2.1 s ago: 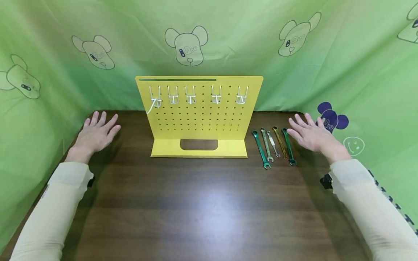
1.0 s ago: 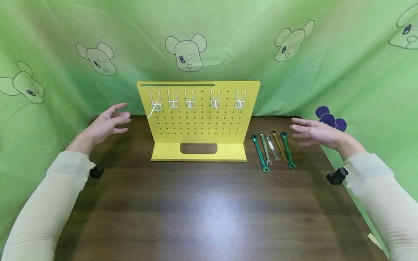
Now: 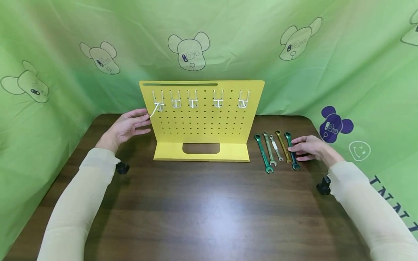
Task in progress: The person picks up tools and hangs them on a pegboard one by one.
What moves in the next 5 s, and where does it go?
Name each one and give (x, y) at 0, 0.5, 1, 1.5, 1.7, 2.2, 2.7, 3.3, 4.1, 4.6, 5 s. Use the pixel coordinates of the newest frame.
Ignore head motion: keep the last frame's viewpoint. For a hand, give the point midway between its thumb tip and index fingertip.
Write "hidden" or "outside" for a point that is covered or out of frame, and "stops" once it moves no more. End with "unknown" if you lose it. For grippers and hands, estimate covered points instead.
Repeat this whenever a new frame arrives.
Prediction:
green wrench: (292, 151) (292, 152) (291, 153) (294, 154) (296, 153) (292, 145) (271, 136) (260, 138) (249, 137) (246, 134) (245, 132)
right hand: (300, 146) (300, 147) (299, 149) (301, 148) (302, 146) (298, 140) (281, 130) (272, 134) (261, 133) (257, 130) (257, 127)

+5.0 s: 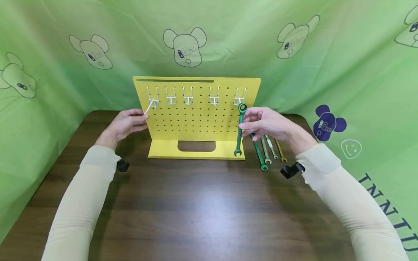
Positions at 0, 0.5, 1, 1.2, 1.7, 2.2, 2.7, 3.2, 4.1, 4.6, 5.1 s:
green wrench: (240, 130) (240, 128) (241, 127) (241, 127) (240, 126) (238, 126) (238, 125) (237, 122) (236, 117) stops
right hand: (252, 125) (252, 122) (252, 122) (252, 122) (251, 120) (249, 121) (249, 121) (249, 121) (247, 114) (247, 113) (252, 112)

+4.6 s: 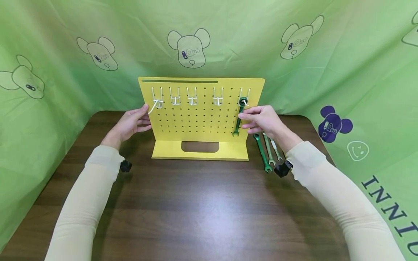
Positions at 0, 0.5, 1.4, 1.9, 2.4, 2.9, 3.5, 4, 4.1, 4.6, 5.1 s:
right hand: (251, 114) (256, 113) (290, 127) (292, 136) (290, 144) stops

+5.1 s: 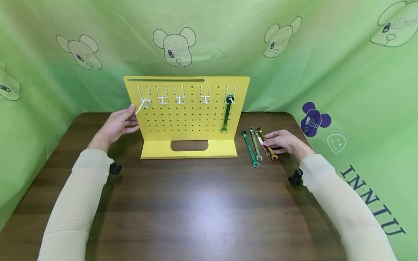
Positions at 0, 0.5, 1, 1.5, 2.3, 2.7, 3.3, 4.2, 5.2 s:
gold wrench: (266, 144) (262, 140) (249, 144) (236, 143) (215, 137) (212, 132) (210, 125) (206, 120) (204, 114)
right hand: (275, 141) (269, 137) (257, 141) (244, 140) (225, 135) (222, 130) (219, 124) (217, 118) (214, 112)

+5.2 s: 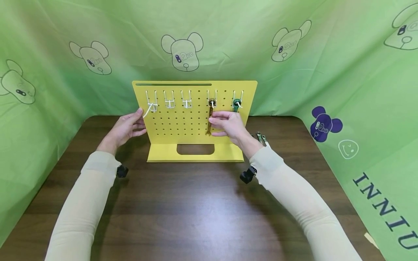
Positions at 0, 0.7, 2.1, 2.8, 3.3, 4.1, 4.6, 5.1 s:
right hand: (221, 117) (223, 117) (281, 140) (278, 143) (278, 145) stops

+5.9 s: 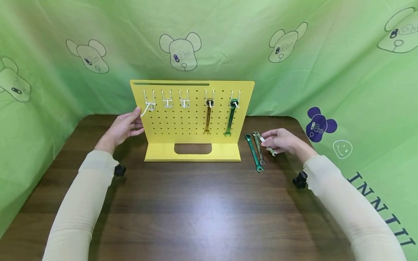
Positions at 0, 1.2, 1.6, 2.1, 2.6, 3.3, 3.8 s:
small silver wrench with white label: (266, 144) (221, 145) (198, 138) (189, 127) (191, 125) (188, 124) (187, 122)
right hand: (272, 142) (229, 144) (207, 136) (199, 126) (200, 123) (198, 126) (198, 131)

